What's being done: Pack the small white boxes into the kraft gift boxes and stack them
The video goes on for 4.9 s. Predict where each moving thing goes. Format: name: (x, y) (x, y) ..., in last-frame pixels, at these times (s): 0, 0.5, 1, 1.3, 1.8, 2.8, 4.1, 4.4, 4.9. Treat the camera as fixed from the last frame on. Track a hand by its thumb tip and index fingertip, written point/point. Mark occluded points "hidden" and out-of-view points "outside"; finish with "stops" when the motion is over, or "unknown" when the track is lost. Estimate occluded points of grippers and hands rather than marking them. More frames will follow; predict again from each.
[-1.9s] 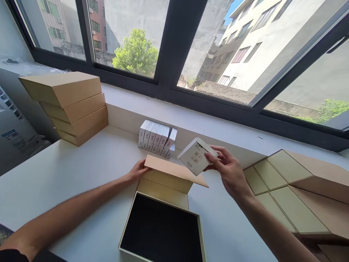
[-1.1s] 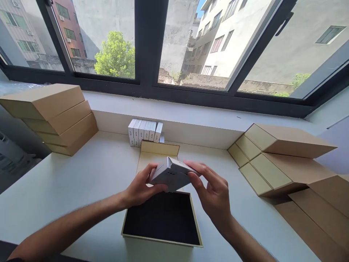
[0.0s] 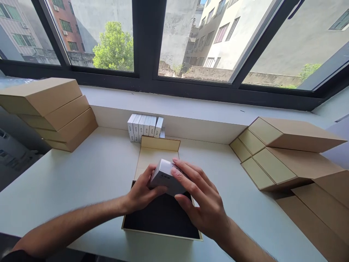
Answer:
small white box: (168, 178) (168, 208) (130, 210) (125, 219) stops
small white box: (159, 127) (159, 127) (159, 127) (159, 127) (166, 132) (155, 222) (150, 236) stops
small white box: (162, 135) (162, 135) (162, 135) (162, 135) (162, 135) (162, 135) (166, 143) (188, 136) (152, 215)
left hand: (168, 187)/(163, 172) (145, 155)/(153, 151) (153, 166)/(155, 163) (153, 166)/(156, 165) (154, 168)/(155, 168) (153, 168)/(153, 168) (153, 174)/(152, 176) stops
right hand: (179, 193)/(174, 170) (179, 194)/(185, 200) (150, 212)/(153, 215) (166, 132)/(169, 133) (167, 136)/(170, 132) (161, 205)/(161, 208) (165, 149)/(165, 137) (196, 131)/(181, 131) (163, 207)/(161, 194)

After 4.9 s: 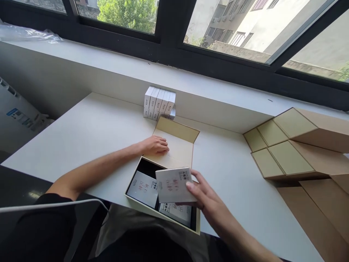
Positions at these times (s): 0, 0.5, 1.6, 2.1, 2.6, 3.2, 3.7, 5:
kraft gift box: (166, 182) (166, 182) (166, 182) (166, 182) (166, 182) (166, 182) (166, 182) (178, 202)
small white box: (175, 185) (146, 187) (142, 187) stops
small white box: (172, 114) (172, 114) (179, 115) (188, 161) (173, 196) (172, 209) (168, 205) (194, 221)
left hand: (168, 151)/(165, 153) (167, 151)/(164, 152) (169, 150)/(165, 152) (167, 150)/(164, 152) (167, 149)/(164, 151) (168, 149)/(165, 152) (169, 151)/(167, 153) (156, 141)/(160, 140)
right hand: (186, 180)/(180, 169) (158, 194)/(165, 207) (179, 115)/(182, 111) (207, 166)/(198, 156) (189, 194)/(177, 189) (177, 194)/(167, 189) (161, 213)/(163, 210) (220, 209)/(210, 194)

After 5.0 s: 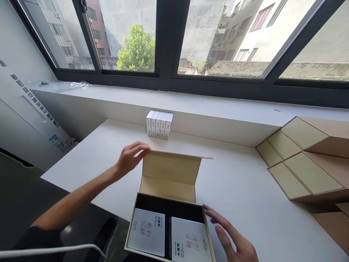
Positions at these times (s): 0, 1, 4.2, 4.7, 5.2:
kraft gift box: (170, 215) (157, 193) (104, 125) stops
kraft gift box: hidden hidden (179, 200) (187, 205) (187, 186)
left hand: (148, 154)/(152, 153) (132, 220)/(148, 190) (154, 194)/(151, 188) (149, 191)/(148, 170) (155, 177)/(159, 163)
right hand: (217, 227)/(207, 210) (178, 200)/(177, 177) (207, 205)/(212, 219) (199, 231)/(192, 220) (179, 220)/(165, 212)

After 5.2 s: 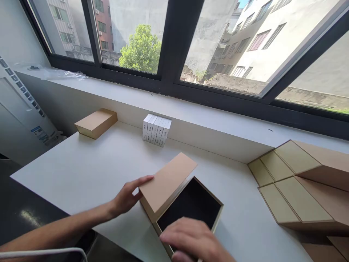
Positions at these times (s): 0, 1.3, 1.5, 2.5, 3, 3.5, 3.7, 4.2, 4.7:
kraft gift box: (180, 204) (173, 221) (170, 216) (171, 214) (173, 194) (172, 196) (171, 202) stops
small white box: (166, 128) (185, 202) (168, 224) (148, 228) (152, 218) stops
left hand: (145, 188)/(151, 172) (162, 156)/(162, 153) (161, 156)/(160, 152) (161, 153)/(161, 152) (163, 153)/(163, 151) (163, 153)/(163, 151) (162, 154)/(163, 152) (155, 159)/(162, 151) (156, 183)/(176, 167)
right hand: (169, 250)/(153, 238) (189, 182)/(186, 181) (175, 207)/(174, 209) (160, 214)/(153, 204) unknown

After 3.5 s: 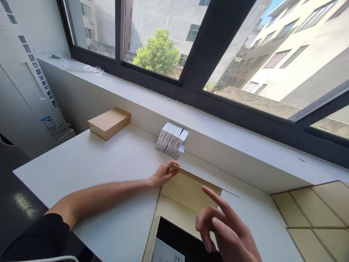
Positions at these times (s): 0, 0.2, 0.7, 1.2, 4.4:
kraft gift box: (185, 226) (184, 233) (187, 239) stops
left hand: (179, 171)/(178, 168) (178, 172)/(178, 169) (176, 182)/(186, 175) (194, 234)/(218, 212) (148, 212)/(133, 206)
right hand: (216, 213)/(200, 186) (211, 226)/(197, 191) (209, 225)/(196, 193) outside/(162, 231) unknown

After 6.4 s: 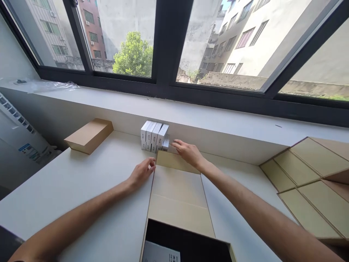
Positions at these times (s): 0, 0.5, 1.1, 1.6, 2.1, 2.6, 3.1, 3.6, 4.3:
small white box: (165, 145) (178, 142) outside outside outside outside stops
small white box: (162, 134) (162, 134) (162, 134) (162, 134) (162, 134) (162, 134) (160, 133) (186, 143) (196, 250)
left hand: (154, 166)/(154, 167) (156, 170)/(157, 171) (152, 173)/(153, 172) (152, 173)/(152, 172) (152, 173)/(152, 172) (154, 174)/(155, 172) (156, 174)/(157, 171) (156, 175)/(157, 173) (153, 175)/(154, 172)
right hand: (179, 148)/(171, 147) (184, 140)/(185, 140) outside outside outside (194, 221)/(182, 216) (162, 141)/(160, 130) (193, 135)/(196, 135) (211, 242)/(215, 248)

